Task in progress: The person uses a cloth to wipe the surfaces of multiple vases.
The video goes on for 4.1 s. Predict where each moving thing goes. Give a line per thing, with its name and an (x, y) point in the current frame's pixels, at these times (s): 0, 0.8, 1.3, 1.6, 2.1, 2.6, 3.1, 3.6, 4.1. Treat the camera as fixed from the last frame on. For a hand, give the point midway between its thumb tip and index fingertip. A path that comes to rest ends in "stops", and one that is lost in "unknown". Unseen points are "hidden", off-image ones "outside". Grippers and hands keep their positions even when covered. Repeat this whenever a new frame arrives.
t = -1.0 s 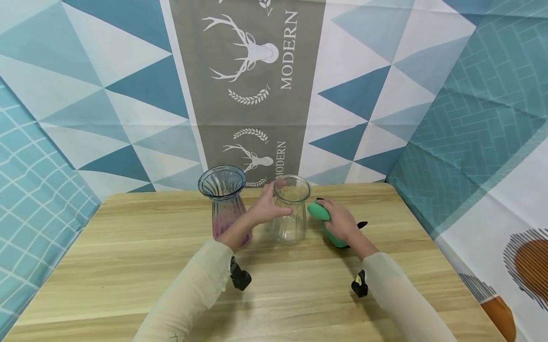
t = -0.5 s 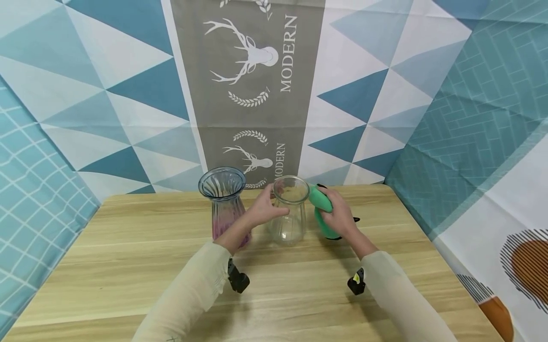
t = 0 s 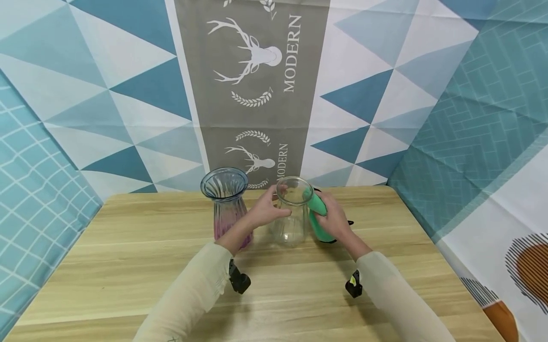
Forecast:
green cleaning cloth with black trim: (321, 217) (330, 230) (326, 210) (325, 213) (323, 221) (328, 229) (334, 229) (327, 209) (324, 220)
right hand: (309, 201) (315, 219) (314, 194) (311, 197) (308, 205) (311, 218) (317, 215) (312, 194) (307, 206)

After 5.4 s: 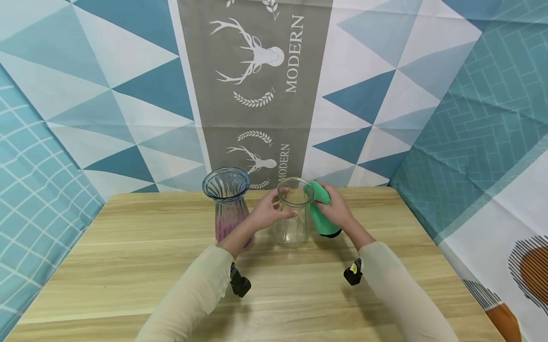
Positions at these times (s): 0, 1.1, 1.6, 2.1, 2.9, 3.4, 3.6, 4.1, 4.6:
green cleaning cloth with black trim: (323, 209) (327, 224) (329, 229) (334, 229) (341, 227) (343, 232) stops
left hand: (290, 202) (290, 202) (290, 203) (291, 203) (281, 210) (281, 211) (279, 214) (275, 226) (264, 241)
right hand: (310, 192) (310, 211) (311, 217) (317, 218) (327, 216) (331, 223) (327, 224) (323, 223) (324, 215)

